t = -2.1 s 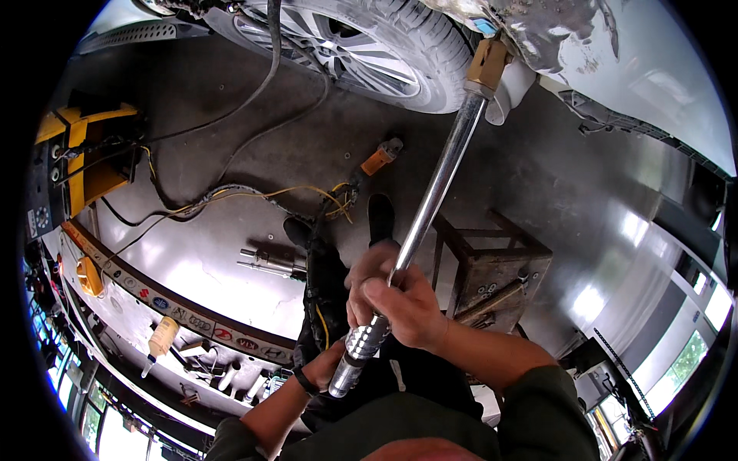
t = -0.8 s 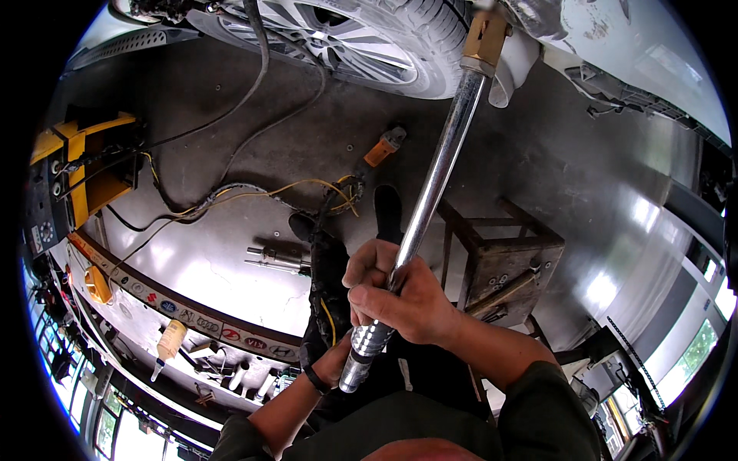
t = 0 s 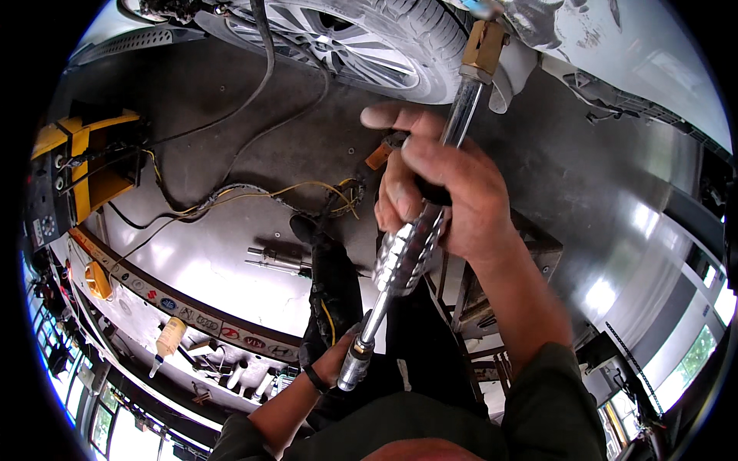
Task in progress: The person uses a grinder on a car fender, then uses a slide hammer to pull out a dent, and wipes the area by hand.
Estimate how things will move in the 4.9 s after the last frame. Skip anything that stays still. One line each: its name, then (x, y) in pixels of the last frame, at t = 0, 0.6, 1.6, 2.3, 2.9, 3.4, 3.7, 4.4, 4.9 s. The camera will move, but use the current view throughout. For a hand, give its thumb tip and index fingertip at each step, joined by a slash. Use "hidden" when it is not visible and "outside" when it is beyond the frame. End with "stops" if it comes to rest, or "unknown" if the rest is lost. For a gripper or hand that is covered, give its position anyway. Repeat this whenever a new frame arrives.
chrome slide hammer with brass tip: (434, 205) (440, 246) (452, 182) (470, 148) (471, 138) (469, 134) (475, 134) (470, 150) (459, 147)
left hand: (355, 336)/(369, 347) (352, 344)/(364, 341) (364, 173)/(347, 156) outside outside/(446, 1) (411, 36)/outside (418, 27)/outside (390, 5)/outside (409, 12)/outside
right hand: (396, 171)/(374, 168) (387, 289)/(383, 275) (480, 176)/(466, 168) (494, 148)/(483, 142) (484, 131)/(480, 126) (484, 123)/(480, 116) (489, 122)/(485, 115) (466, 144)/(467, 137) (434, 145)/(435, 146)

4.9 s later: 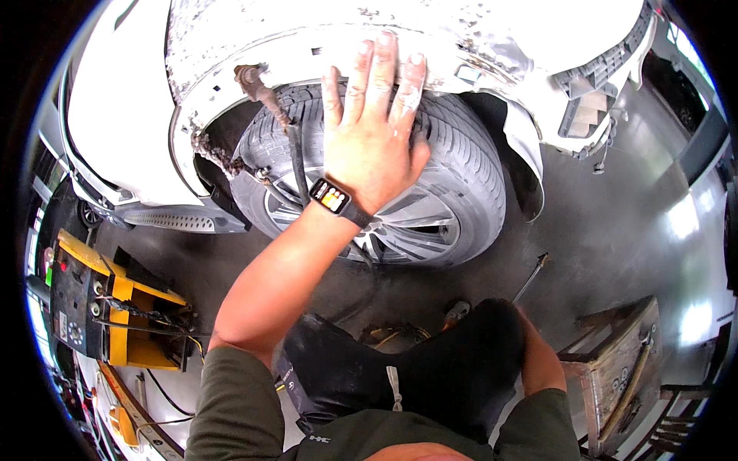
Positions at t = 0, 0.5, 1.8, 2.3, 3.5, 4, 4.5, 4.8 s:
chrome slide hammer with brass tip: (519, 294) (529, 319) (526, 323) hidden (459, 351) stops
orange angle grinder: (453, 316) hidden hidden hidden (460, 327) (449, 331) (438, 309) (475, 304)
left hand: (420, 138)/(420, 57) (430, 123)/(458, 56) (430, 126)/(459, 45) (402, 146)/(409, 65) (434, 139)/(442, 61) (405, 130)/(387, 49) (438, 149)/(447, 73) (433, 156)/(451, 85)
right hand: (495, 306)/(497, 306) (488, 317)/(489, 320) (490, 322)/(490, 326) (524, 292)/(521, 296) (445, 337)/(471, 330) (445, 325)/(449, 326) (431, 305)/(446, 299) (475, 303)/(487, 277)

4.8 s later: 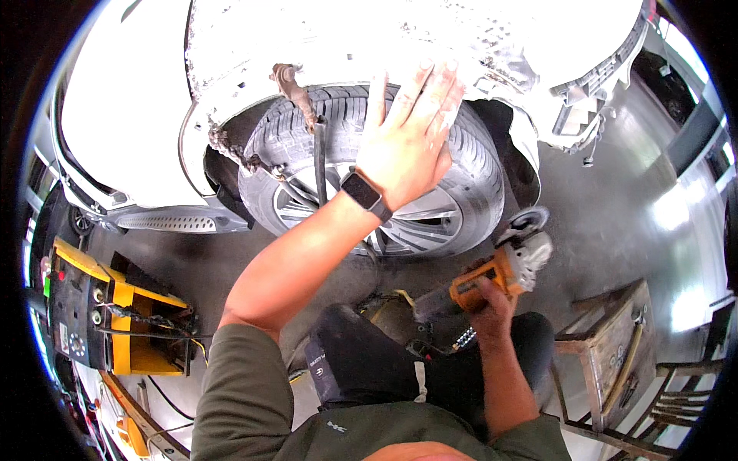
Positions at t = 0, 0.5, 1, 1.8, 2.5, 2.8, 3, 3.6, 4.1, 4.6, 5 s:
orange angle grinder: (484, 282) (497, 259) (453, 252) (405, 200) (385, 165) (379, 163) (379, 162) (392, 164) (403, 166) (410, 167) (415, 167)
left hand: (444, 154)/(463, 93) (421, 367)/(407, 311) (450, 343)/(430, 301) (406, 289)/(383, 235) (402, 263)/(378, 212) (398, 261)/(374, 212) (398, 261)/(376, 210) (407, 261)/(385, 212) (412, 265)/(388, 209) (418, 264)/(397, 219) (419, 265)/(399, 217)
right hand: (479, 285)/(487, 261) (525, 281)/(482, 230) (444, 297)/(440, 249) (370, 230)/(375, 205) (352, 199)/(357, 166) (346, 193)/(354, 159) (346, 191)/(356, 153) (359, 194)/(369, 159) (370, 197)/(379, 162) (382, 188)/(380, 167) (380, 197)/(387, 163)

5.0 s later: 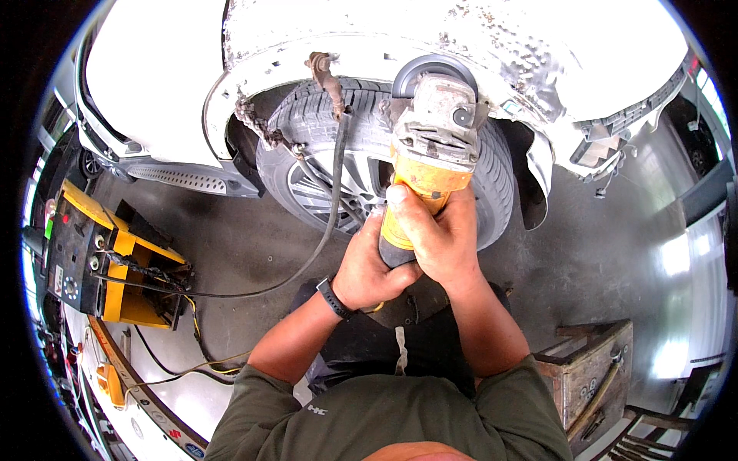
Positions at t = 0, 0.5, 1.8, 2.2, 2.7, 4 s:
orange angle grinder: (431, 173) (439, 176) (448, 185) (447, 182) (450, 186) (422, 168)
right hand: (394, 197)/(406, 165) (408, 195)/(413, 173) (414, 206)/(428, 175) (410, 204)/(423, 174) (413, 207)/(427, 175) (389, 189)/(397, 164)

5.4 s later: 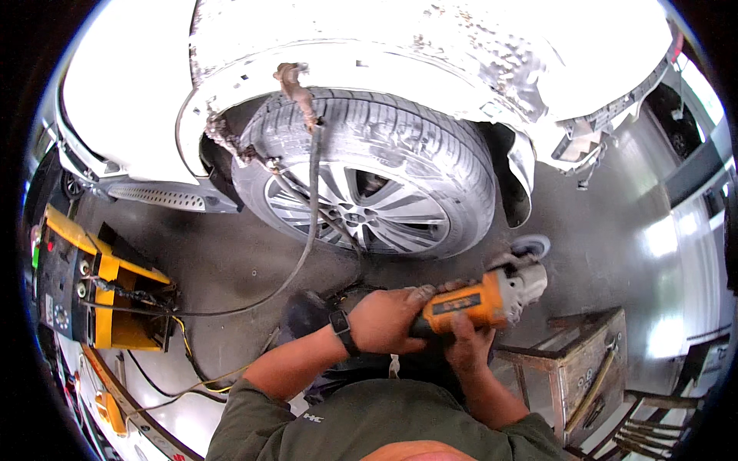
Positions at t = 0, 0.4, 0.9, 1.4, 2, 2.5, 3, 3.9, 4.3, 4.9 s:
chrome slide hammer with brass tip: hidden (494, 290) (494, 290) (494, 290) (480, 313) (469, 275) (421, 223) (356, 238) (331, 233) (339, 230)
orange angle grinder: (475, 304) (527, 302) (510, 258) (476, 262) stops
left hand: (426, 340)/(433, 286) (474, 346)/(498, 302) (401, 280)/(402, 266) (362, 322)/(361, 314) (359, 324)/(358, 316) (372, 338)/(363, 336) (341, 327)/(340, 333) (296, 379)/(287, 364) (318, 423)/(334, 421) (321, 423)/(332, 421)
right hand: (454, 313)/(470, 280) (542, 312)/(532, 294) (514, 254)/(510, 253) (466, 255)/(474, 263) (440, 329)/(446, 336) (449, 292)/(449, 307) (393, 292)/(407, 315) (313, 266)/(350, 298) (311, 273)/(331, 321) (319, 277)/(343, 310)

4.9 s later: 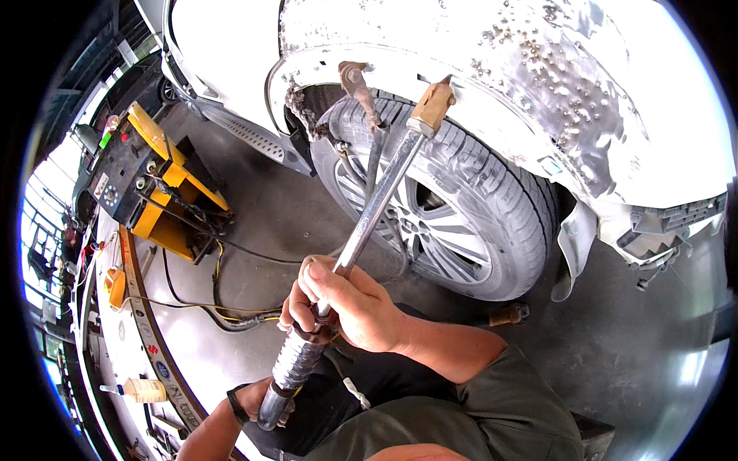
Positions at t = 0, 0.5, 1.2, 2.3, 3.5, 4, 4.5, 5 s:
chrome slide hammer with brass tip: (361, 234) (350, 248) (351, 257) (374, 238) (387, 231) (388, 236) (383, 235) (374, 231)
left hand: (282, 386)/(294, 390) (270, 388)/(284, 395) (265, 390)/(281, 397) (307, 376)/(319, 383) (310, 366)/(324, 360) (309, 367)/(322, 358) (309, 365)/(323, 363) (291, 356)/(307, 362)
right hand: (313, 267)/(322, 305) (305, 267)/(313, 307) (277, 320)/(261, 291) (335, 286)/(335, 250) (357, 269)/(350, 266) unknown

